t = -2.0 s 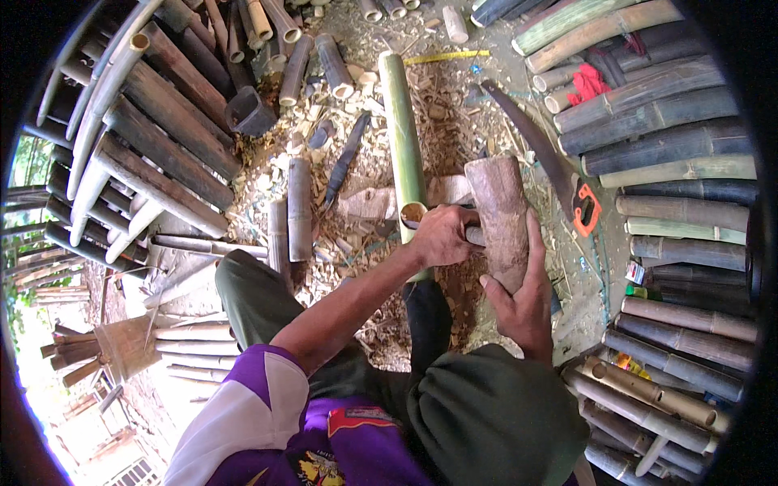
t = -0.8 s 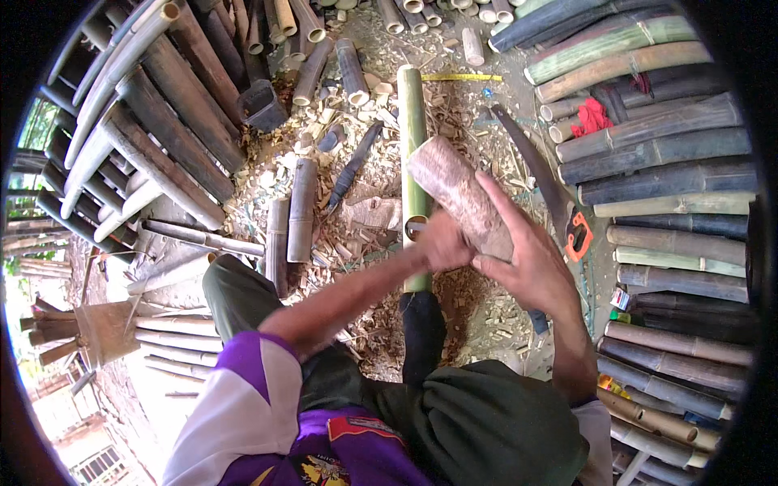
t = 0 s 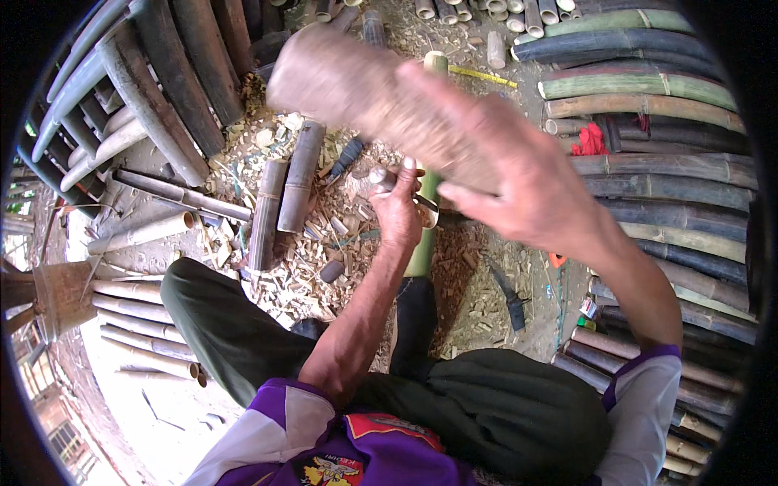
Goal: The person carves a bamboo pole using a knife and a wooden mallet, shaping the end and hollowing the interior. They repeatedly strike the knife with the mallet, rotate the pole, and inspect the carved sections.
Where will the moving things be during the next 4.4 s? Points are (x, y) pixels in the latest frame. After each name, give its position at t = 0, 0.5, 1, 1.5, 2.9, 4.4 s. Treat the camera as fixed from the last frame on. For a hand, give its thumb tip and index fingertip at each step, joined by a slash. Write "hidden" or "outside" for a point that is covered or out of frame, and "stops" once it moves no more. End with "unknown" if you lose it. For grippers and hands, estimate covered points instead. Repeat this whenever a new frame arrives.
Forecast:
wooden mallet: (383, 112) (415, 174) (430, 154) (403, 189) (499, 231) (581, 201)
metal chisel: (401, 190) (412, 197) (424, 206) hidden (363, 263) (363, 263)
short dark bamboo tube: (301, 176) (301, 176) (301, 176) (301, 176) (378, 169) (459, 203)
left hand: (406, 162)/(404, 166) (431, 179)/(421, 170) (424, 192)/(429, 199) (421, 193)/(410, 182) (386, 189)/(383, 155) (451, 240)/(475, 199)
right hand: (460, 191)/(416, 104) (469, 210)/(415, 159) (485, 222)/(455, 129) (469, 224)/(414, 168) (487, 267)/(519, 217) (522, 265)/(594, 201)

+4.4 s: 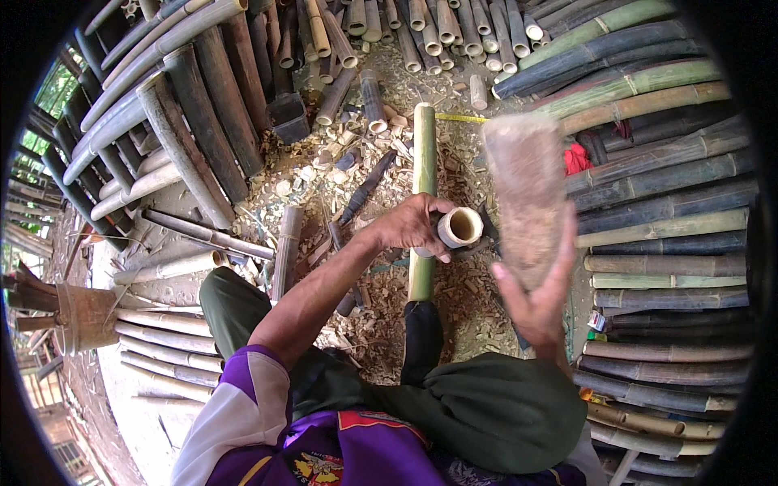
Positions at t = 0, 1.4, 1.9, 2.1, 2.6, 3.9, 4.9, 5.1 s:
wooden mallet: (526, 200) (501, 256) (465, 307) stops
metal chisel: (342, 253) (342, 253) (335, 252) (343, 243) (363, 263) (366, 294) (348, 256) (348, 256)
short dark bamboo tube: (450, 228) (447, 238) (445, 239) (439, 239) (436, 239) (440, 239) (431, 256) (427, 255)
short wide curved knife: hidden hidden (492, 230) hidden hidden hidden (518, 267) (539, 286)
left hand: (447, 261)/(465, 226) (426, 255)/(430, 228) (354, 276)/(363, 271) (371, 242)/(374, 234) (395, 264)/(395, 260) (368, 268)/(377, 278) (425, 284)/(424, 277) (422, 282)/(421, 275)
right hand: (500, 267)/(546, 201) (482, 277)/(522, 248) (452, 275)/(482, 231) (444, 240)/(464, 206) (453, 235)/(464, 212) (450, 236)/(463, 211) (522, 291)/(533, 268) (540, 312)/(555, 293)

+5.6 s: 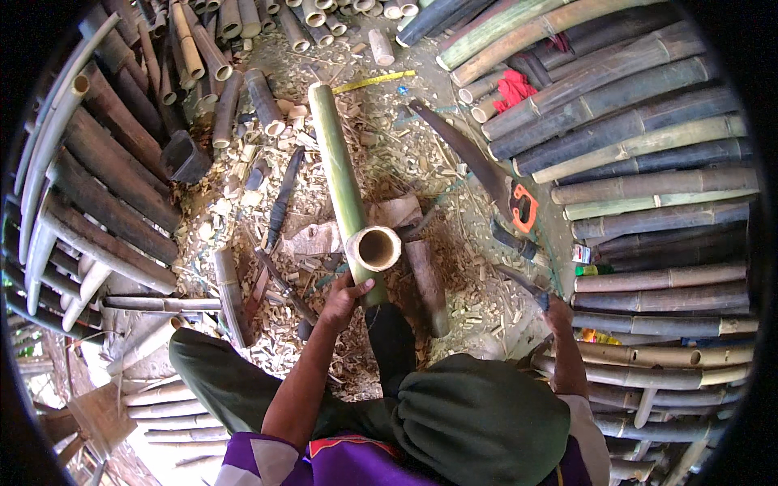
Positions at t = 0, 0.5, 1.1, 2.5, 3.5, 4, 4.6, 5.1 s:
green bamboo pole with a carved hole: (343, 192) (346, 191) (353, 200) (382, 297) (363, 256) (359, 251) (350, 245) (350, 245)
short dark bamboo tube: (371, 249) (397, 246) (441, 224) (456, 331) (462, 326) (460, 330) hidden hidden
long knife with black wrapped handle: (283, 197) (283, 197) (283, 197) (283, 197) (283, 197) (283, 197) (283, 197) (293, 183)
small narrow knife with dark handle: (529, 288) (546, 304) stops
left hand: (372, 281)/(369, 267) (382, 282)/(384, 270) (405, 278)/(385, 263) (323, 227)/(306, 196) (362, 242)/(347, 236) (356, 248)/(345, 244) (342, 243)/(329, 239) (286, 216)/(272, 204)
right hand: (545, 314)/(550, 297) (446, 331)/(468, 303) (381, 321)/(408, 300) (408, 411)/(428, 394) (414, 403)/(431, 389) (446, 392)/(456, 385) (481, 309)/(476, 318) (478, 314)/(482, 314)

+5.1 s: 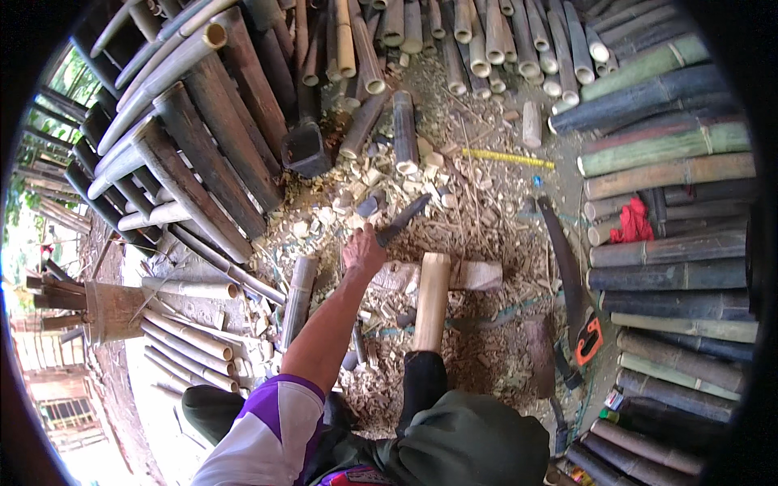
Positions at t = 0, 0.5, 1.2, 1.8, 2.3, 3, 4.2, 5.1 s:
long knife with black wrapped handle: (396, 224) (440, 254) (473, 294) hidden hidden hidden hidden (393, 326)
long pale tan bamboo pole: hidden hidden (192, 402) (192, 402) (192, 402) (192, 402) (193, 403) (176, 359)
thick cream bamboo pole: hidden hidden (197, 381) (197, 381) (197, 381) (193, 382) (229, 350) (229, 350)
weathered tan bamboo pole: hidden hidden hidden (172, 337) (183, 327) (188, 303) stops
left hand: (377, 251)/(368, 232) (439, 286)/(428, 270) (315, 301)/(312, 286) (226, 336)/(213, 341) (213, 325)/(219, 329) (218, 392)/(212, 401) (225, 404)/(219, 420) (146, 361)/(150, 351)
right hand: (499, 408)/(502, 408) (496, 348)/(504, 327) (481, 319)/(494, 300) (419, 370)/(423, 383) (421, 367)/(425, 380) (425, 362)/(430, 378) (427, 362)/(432, 377) (408, 373)/(408, 388)

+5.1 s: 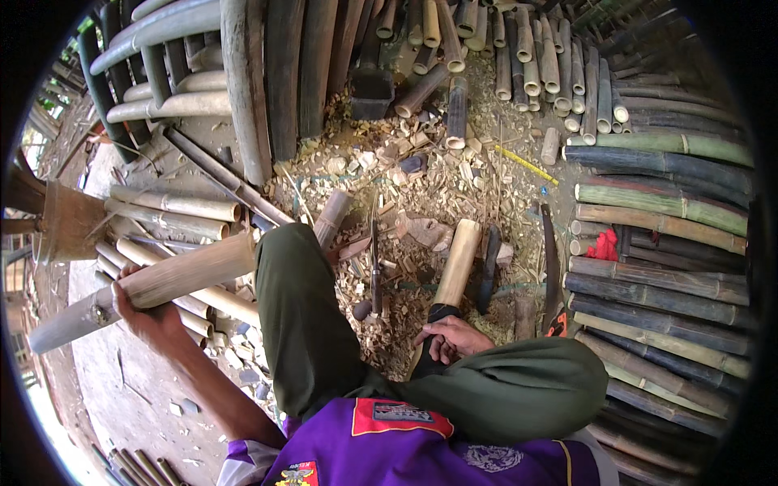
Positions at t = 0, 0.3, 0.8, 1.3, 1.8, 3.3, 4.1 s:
long knife with black wrapped handle: (489, 267) (489, 267) hidden hidden hidden (526, 242) (509, 200)
long pale tan bamboo pole: (146, 289) (264, 180) (541, 196) (515, 189) (500, 180) (593, 254) (559, 239)
thick cream bamboo pole: (213, 295) (213, 295) (174, 271) (179, 276) (163, 268) stops
left hand: (117, 286)/(122, 273) (373, 248)/(356, 222) (232, 274)/(212, 301) (224, 280)/(225, 289) (464, 216)/(441, 193) (570, 280)/(583, 240) (571, 290)/(584, 243)
right hand: (425, 326)/(419, 343) (468, 295)/(458, 255) (489, 288)/(496, 278) (473, 274)/(474, 277) (464, 293)/(483, 279) (488, 293)/(482, 290) (489, 250)/(489, 245)

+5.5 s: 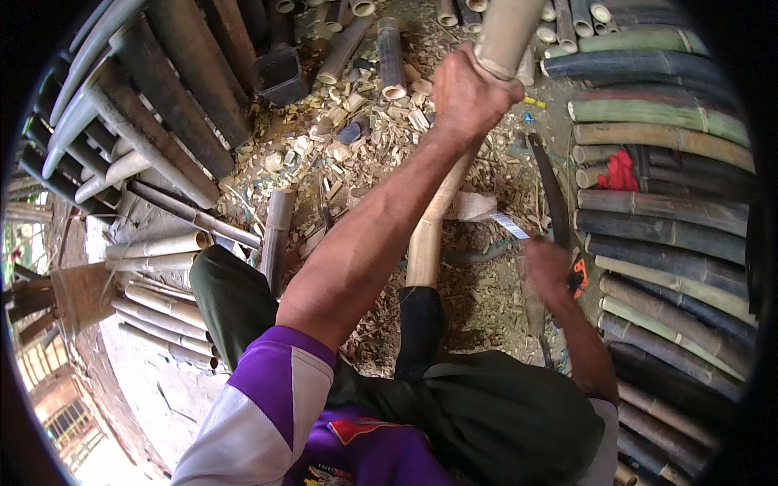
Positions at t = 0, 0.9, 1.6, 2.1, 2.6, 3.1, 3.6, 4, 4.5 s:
wooden mallet: (532, 304) (532, 304) (532, 304) (532, 304) (532, 304) (532, 304) (532, 304) (532, 304) (519, 286)
long knife with black wrapped handle: (520, 234) (512, 264) (512, 264) (512, 264) (512, 264) (512, 264) (499, 281) (494, 280) (379, 157)
short wide curved knife: hidden (548, 303) (452, 254) (559, 249) (541, 243) (546, 268) stops
long pale tan bamboo pole: (484, 91) (463, 88) (477, 94) (477, 96) (503, 127) (571, 199) (571, 212) stops
left hand: (513, 94)/(485, 70) (506, 73)/(480, 63) (520, 83)/(491, 69) (518, 86)/(494, 78) (544, 114)/(522, 112) (479, 328)/(477, 322) (476, 309)/(470, 303) (475, 288)/(480, 293) (364, 183)/(360, 178)
right hand: (530, 252)/(532, 248) (559, 321)/(567, 298) (461, 276)/(474, 266) (554, 269)/(566, 259) (535, 265)/(545, 244) (558, 294)/(579, 281) (493, 309)/(500, 296) (466, 307)/(464, 295) (515, 314)/(534, 296)

